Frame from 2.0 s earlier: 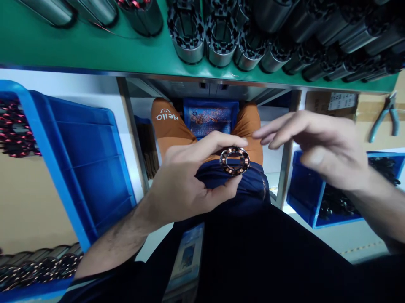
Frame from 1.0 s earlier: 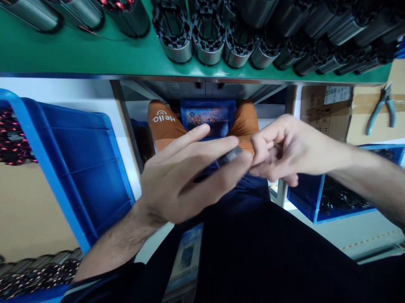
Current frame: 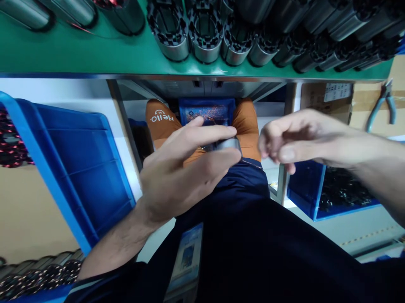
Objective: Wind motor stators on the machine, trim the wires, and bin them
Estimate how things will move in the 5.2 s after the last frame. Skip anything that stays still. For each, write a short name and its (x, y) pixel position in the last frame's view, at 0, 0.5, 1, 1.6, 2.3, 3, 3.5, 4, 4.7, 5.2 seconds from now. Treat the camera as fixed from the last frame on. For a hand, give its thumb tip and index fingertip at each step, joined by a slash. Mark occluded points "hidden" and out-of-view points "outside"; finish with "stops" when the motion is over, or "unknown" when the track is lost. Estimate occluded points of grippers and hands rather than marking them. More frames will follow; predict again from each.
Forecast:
copper-wound stator: (227, 147) (230, 163) (214, 159) (194, 153) (167, 159) (165, 138) (187, 133) (150, 136) outside outside
blue-handled wire cutters: (383, 103) (383, 103) (385, 104) (244, 163) (196, 158) (207, 145) (208, 143) (202, 136) (212, 147) (202, 155)
left hand: (227, 158)/(240, 160) (234, 169)/(234, 157) unknown
right hand: (267, 167)/(278, 164) (307, 155)/(322, 162) (360, 125)/(381, 111) (246, 176)/(231, 157) (219, 168)/(190, 151) (217, 148)/(201, 126) (214, 148)/(205, 122) (210, 151)/(200, 130) (216, 155)/(211, 141) (204, 162)/(199, 148)

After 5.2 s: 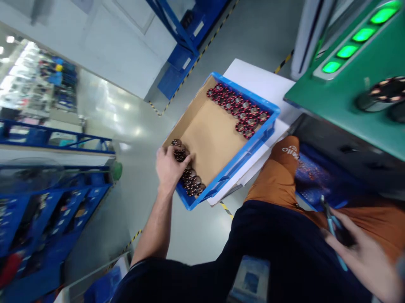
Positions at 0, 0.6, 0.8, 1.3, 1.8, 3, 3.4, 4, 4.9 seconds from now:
copper-wound stator: (381, 95) (381, 95) (384, 95) outside outside outside outside outside outside
blue-handled wire cutters: (333, 226) (348, 238) (348, 247) outside outside outside outside outside (403, 259)
left hand: (188, 157)/(180, 152) (380, 117)/(374, 99) (394, 115)/(378, 108) outside outside outside outside outside/(403, 221) outside/(391, 220)
right hand: (319, 227)/(318, 209) (335, 240)/(327, 219) (338, 251)/(328, 225) (395, 292)/outside (399, 297)/outside (378, 279)/(399, 252) outside outside (378, 253)/(365, 242)

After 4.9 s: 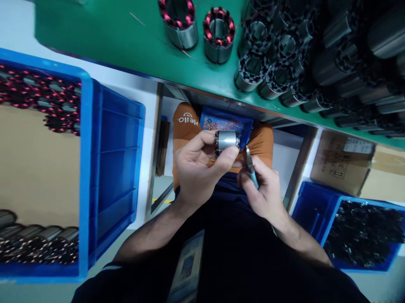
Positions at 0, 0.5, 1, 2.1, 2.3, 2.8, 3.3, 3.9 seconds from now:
copper-wound stator: (227, 142) (42, 213) outside hidden hidden hidden hidden hidden
red-wound stator: (179, 22) (179, 22) hidden (186, 95) (216, 152) (227, 164) (229, 165) (238, 148)
blue-handled wire cutters: (251, 168) (238, 158) (225, 164) (244, 180) (254, 176) (258, 176) (259, 175) (254, 166)
left hand: (243, 142)/(226, 151) (65, 209)/(50, 217) (13, 224)/outside (215, 108)/(195, 105) (243, 166)/(230, 168) (245, 170)/(236, 173) (245, 169)/(235, 173) (253, 149)/(232, 150)
right hand: (242, 175)/(233, 173) (232, 169)/(235, 163) (222, 175)/(223, 169) (240, 184)/(231, 171) (247, 182)/(237, 156) (251, 185)/(236, 157) (252, 182)/(235, 165) (252, 168)/(247, 144)

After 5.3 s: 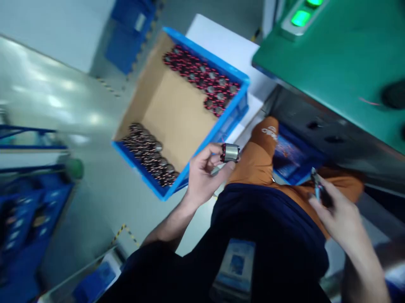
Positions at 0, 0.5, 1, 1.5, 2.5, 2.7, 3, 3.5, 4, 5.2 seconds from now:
red-wound stator: (230, 153) (173, 112) (190, 95) hidden hidden hidden hidden hidden hidden hidden
red-wound stator: (395, 95) (395, 95) (395, 95) (395, 95) (360, 205) (358, 207) (354, 206) (334, 178) (375, 194) (192, 114)
blue-handled wire cutters: (318, 188) (300, 175) (311, 191) (319, 186) (388, 242) (385, 244) (387, 245) (358, 210) (366, 223) (314, 185)
left hand: (237, 164)/(227, 160) (183, 118)/(179, 118) (204, 105)/(196, 95) outside (394, 235)/outside (399, 234)/(402, 235) (389, 219)/(394, 227) (361, 198)/(339, 185) outside/(372, 196) (203, 121)/(195, 119)
right hand: (308, 195)/(311, 178) (294, 185)/(296, 168) (300, 196)/(306, 180) (324, 182)/(292, 179) (351, 243)/(381, 212) (353, 244)/(376, 212) (356, 241)/(373, 214) (336, 217)/(341, 189) (347, 214)/(374, 197) (306, 195)/(311, 176)

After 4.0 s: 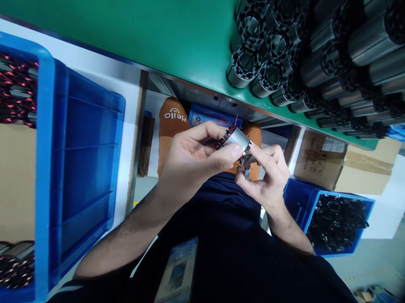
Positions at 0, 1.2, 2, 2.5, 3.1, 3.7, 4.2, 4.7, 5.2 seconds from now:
red-wound stator: (235, 142) outside hidden hidden hidden hidden hidden hidden hidden
blue-handled wire cutters: (247, 167) (224, 151) (215, 162) (226, 173) (255, 184) (244, 184) (321, 205) (393, 179) outside
left hand: (260, 147)/(231, 146) outside unknown
right hand: (241, 164)/(241, 143) (223, 162)/(225, 142) (221, 156)/(211, 156) (227, 166)/(212, 164) (243, 188)/(242, 164) (234, 192)/(230, 167) (298, 208)/(297, 180) (375, 165)/(375, 161) (371, 138)/(353, 125)

